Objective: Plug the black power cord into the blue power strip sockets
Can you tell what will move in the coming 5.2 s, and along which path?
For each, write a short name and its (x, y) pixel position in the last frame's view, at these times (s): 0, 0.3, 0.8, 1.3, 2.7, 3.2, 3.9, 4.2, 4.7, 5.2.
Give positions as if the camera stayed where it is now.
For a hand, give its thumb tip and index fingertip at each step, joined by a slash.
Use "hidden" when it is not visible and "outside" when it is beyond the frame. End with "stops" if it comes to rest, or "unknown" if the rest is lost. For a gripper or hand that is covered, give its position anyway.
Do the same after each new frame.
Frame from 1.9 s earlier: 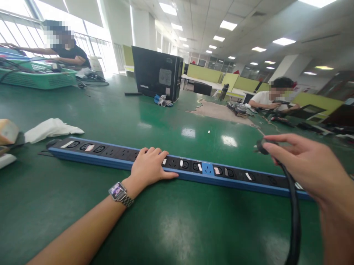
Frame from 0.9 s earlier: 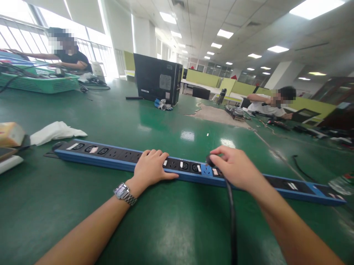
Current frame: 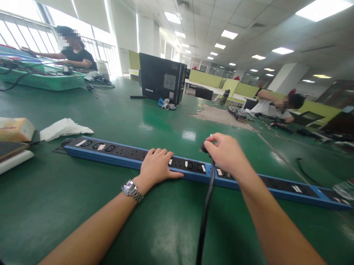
black power cord with plug: (210, 195) (226, 207) (250, 202) (267, 213) (229, 199) (223, 210) (268, 216) (264, 218) (186, 206) (187, 204)
right hand: (203, 147)/(202, 149) (215, 165)/(213, 167) (238, 155)/(235, 156) (246, 171)/(243, 172) (213, 152)/(211, 154) (211, 165)/(211, 167) (247, 171)/(245, 172) (245, 173)/(243, 174) (185, 156)/(184, 160) (191, 149)/(191, 151)

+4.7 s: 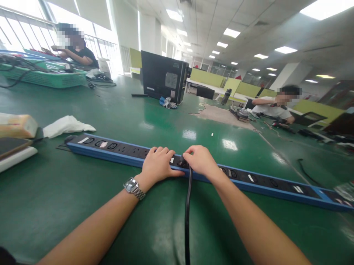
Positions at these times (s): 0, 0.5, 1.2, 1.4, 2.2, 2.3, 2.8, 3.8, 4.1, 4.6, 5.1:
black power cord with plug: (188, 202) (189, 201) (218, 210) (220, 211) (272, 219) (270, 218) (191, 204) (227, 207) (224, 208) (256, 212) (267, 217)
right hand: (188, 154)/(186, 157) (194, 147)/(193, 148) (215, 164)/(213, 165) (216, 163)/(214, 164) (249, 171)/(247, 173) (250, 171)/(249, 173) (190, 154)/(188, 157) (219, 159)/(218, 163) (215, 163)/(214, 167) (245, 165)/(245, 167) (247, 173)/(246, 173)

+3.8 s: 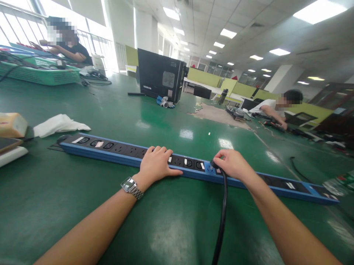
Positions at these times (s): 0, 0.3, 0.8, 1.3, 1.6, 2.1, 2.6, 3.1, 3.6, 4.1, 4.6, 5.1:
black power cord with plug: (225, 205) (222, 206) (252, 208) (262, 213) (278, 197) (181, 202) (178, 203) (231, 206) (276, 207) (264, 214) (189, 201) (185, 198)
right hand: (216, 158)/(215, 161) (213, 162)/(212, 165) (242, 163)/(241, 165) (244, 171)/(243, 171) (245, 147)/(242, 149) (183, 153)/(182, 155) (183, 151)/(183, 154) (216, 163)/(214, 165) (252, 160)/(250, 160) (246, 170)/(244, 171) (187, 154)/(185, 156) (190, 144)/(188, 146)

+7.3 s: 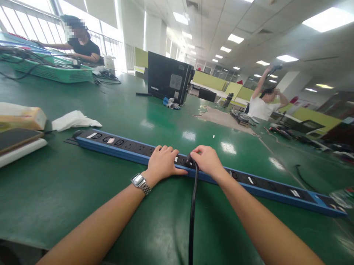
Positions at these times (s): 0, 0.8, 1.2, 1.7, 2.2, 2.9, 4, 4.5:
black power cord with plug: (194, 202) (233, 210) (222, 211) (273, 216) (264, 220) (216, 207) (226, 211) (254, 207)
right hand: (195, 154)/(193, 156) (223, 162)/(220, 164) (219, 163)/(217, 166) (256, 164)/(253, 164) (251, 172)/(249, 174) (213, 158)/(211, 160) (220, 163)/(219, 166) (245, 155)/(242, 156)

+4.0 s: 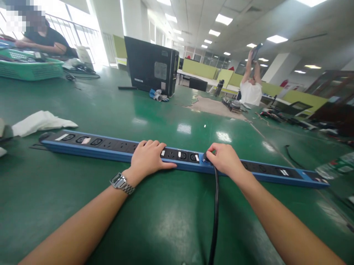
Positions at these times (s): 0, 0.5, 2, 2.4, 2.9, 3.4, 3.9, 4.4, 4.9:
black power cord with plug: (217, 200) (243, 194) (170, 199) (166, 201) (218, 199) (254, 197) (250, 204) (194, 197) (172, 199)
right hand: (209, 153)/(208, 156) (232, 143)/(230, 144) (176, 146)/(176, 148) (172, 147)/(172, 149) (207, 156)/(206, 158) (240, 149)/(239, 151) (236, 161)/(234, 162) (191, 149)/(191, 151) (175, 146)/(175, 148)

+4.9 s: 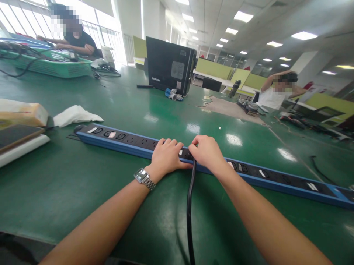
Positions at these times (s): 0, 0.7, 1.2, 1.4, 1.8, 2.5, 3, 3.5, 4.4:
black power cord with plug: (190, 199) (240, 201) (234, 205) (268, 205) (275, 212) (205, 192) (184, 196) (228, 194) (286, 202)
right hand: (194, 146)/(193, 148) (228, 149)/(226, 152) (235, 153)/(231, 155) (262, 154)/(257, 154) (260, 167)/(255, 168) (202, 150)/(200, 153) (190, 150)/(189, 151) (222, 148)/(220, 151) (272, 154)/(266, 155)

